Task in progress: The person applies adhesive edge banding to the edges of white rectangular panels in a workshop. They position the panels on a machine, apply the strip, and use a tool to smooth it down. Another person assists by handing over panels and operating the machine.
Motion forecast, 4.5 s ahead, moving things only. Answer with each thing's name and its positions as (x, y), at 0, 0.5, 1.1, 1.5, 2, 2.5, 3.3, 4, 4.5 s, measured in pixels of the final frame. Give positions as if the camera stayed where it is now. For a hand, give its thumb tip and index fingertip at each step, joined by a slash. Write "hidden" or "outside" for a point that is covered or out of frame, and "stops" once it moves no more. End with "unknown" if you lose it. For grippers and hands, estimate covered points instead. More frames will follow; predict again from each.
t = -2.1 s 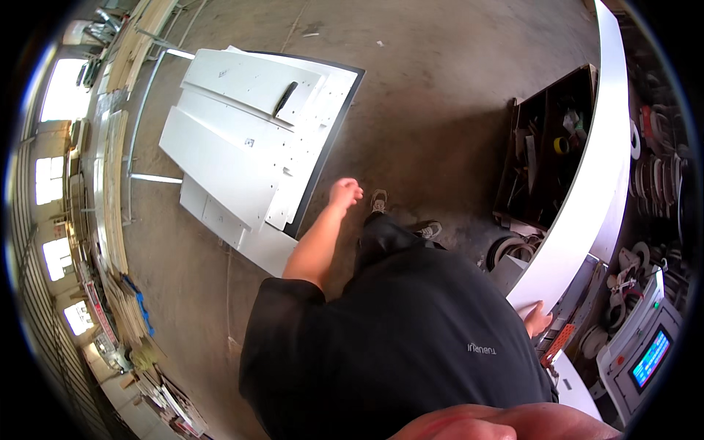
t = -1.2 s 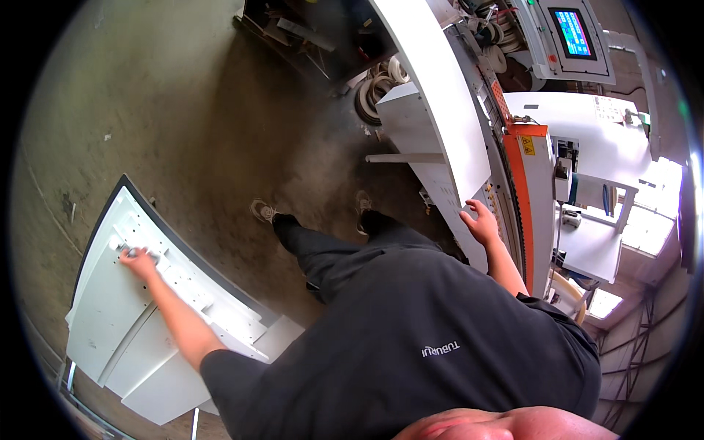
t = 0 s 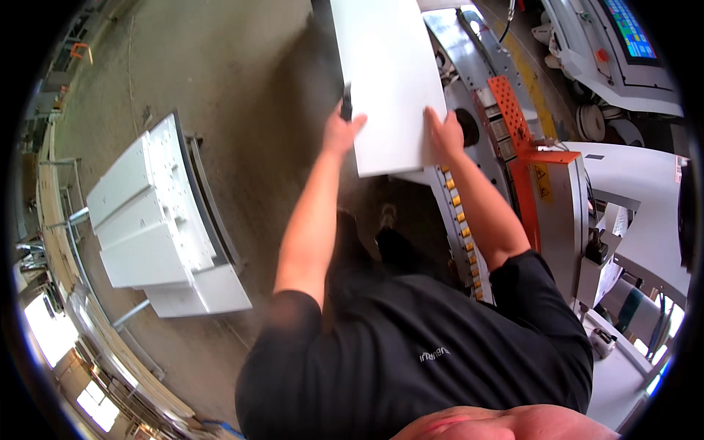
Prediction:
long white panel: (380, 49) (389, 85) (394, 82) (395, 82) (395, 83) (396, 85) (392, 74) stops
black utility knife: (347, 106) (344, 182) (353, 171) (354, 170) (353, 170) (352, 171) (358, 168) (360, 165) (356, 161)
left hand: (365, 116)/(357, 101) (350, 182)/(352, 178) (357, 171)/(355, 162) (357, 172)/(357, 162) (357, 172)/(358, 163) (356, 172)/(359, 165) (362, 164)/(364, 166) (365, 163)/(363, 162) (361, 159)/(360, 154)
right hand: (429, 111)/(442, 116) (419, 94)/(440, 105) stops

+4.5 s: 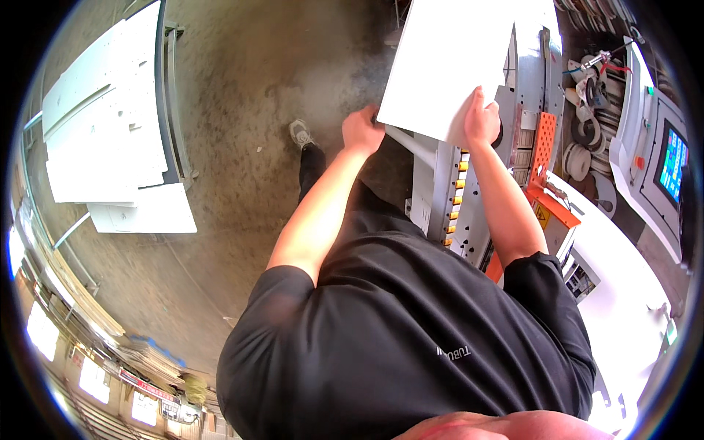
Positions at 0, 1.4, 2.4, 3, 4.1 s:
long white panel: (454, 44) (449, 55) (448, 31) (440, 34) outside
black utility knife: (374, 118) (356, 114) (381, 75) outside outside
white edge banding strip: hidden hidden (373, 84) (379, 7) outside
left hand: (381, 118)/(379, 111) (379, 108)/(360, 110) (385, 91)/(370, 88) (361, 4)/outside outside
right hand: (480, 89)/(485, 105) (480, 94)/(484, 115) (500, 75)/(489, 92) (499, 77)/(489, 96) outside

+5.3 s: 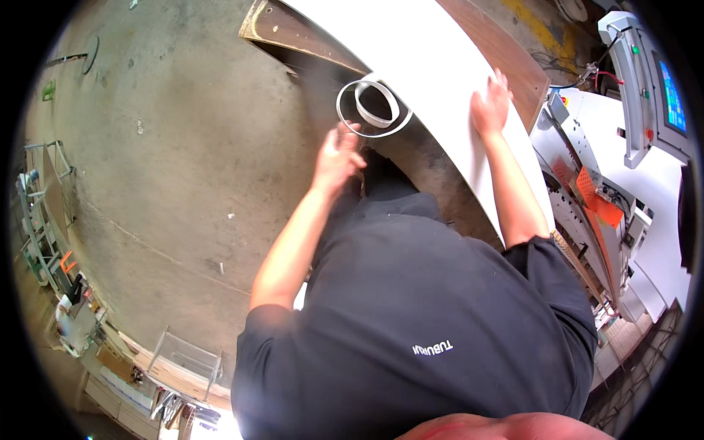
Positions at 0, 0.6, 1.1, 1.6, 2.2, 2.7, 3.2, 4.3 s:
long white panel: (401, 49) (391, 26) (386, 17) (369, 4) outside outside outside outside
black utility knife: (352, 159) (364, 119) (112, 139) (220, 73) (182, 31) (229, 49) (211, 39) hidden
white edge banding strip: (372, 108) (405, 93) (144, 75) (241, 26) (223, 13) (254, 20) (263, 8) (49, 90)
left hand: (348, 130)/(351, 125) (387, 114)/(383, 131) (105, 115)/(109, 136) (216, 45)/(237, 45) (199, 21)/(191, 13) (253, 42)/(262, 50) (242, 23)/(243, 35) unknown
right hand: (477, 91)/(492, 74) (420, 27)/(442, 11) (427, 27)/(443, 13) (431, 24)/(448, 12) outside outside outside outside

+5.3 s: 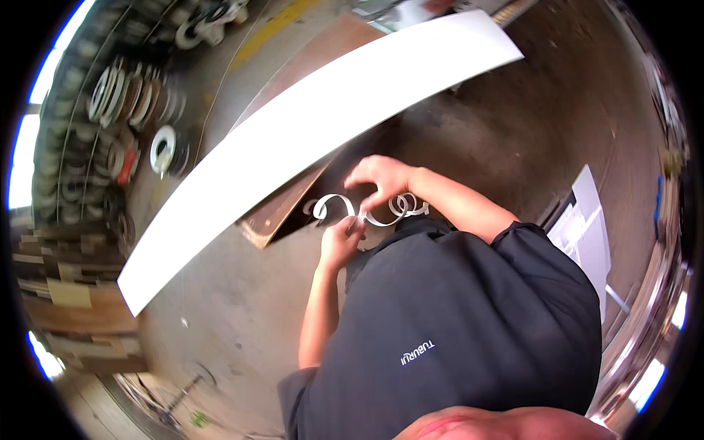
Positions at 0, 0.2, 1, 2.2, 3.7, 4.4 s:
long white panel: (295, 130) (295, 130) (295, 130) (377, 106) (391, 154) (350, 126)
black utility knife: (351, 229) (388, 198) (397, 94) outside hidden hidden
white edge banding strip: (368, 211) (409, 184) hidden hidden hidden hidden
left hand: (363, 226)/(360, 226) (400, 197)/(399, 190) (407, 91)/(406, 94) outside (421, 146)/(431, 159) (399, 103)/(397, 107)
right hand: (367, 210)/(352, 184) (414, 204)/(423, 192) (503, 74)/(502, 84) (506, 59)/(506, 40) (567, 59)/(558, 52) (586, 49)/(574, 50)

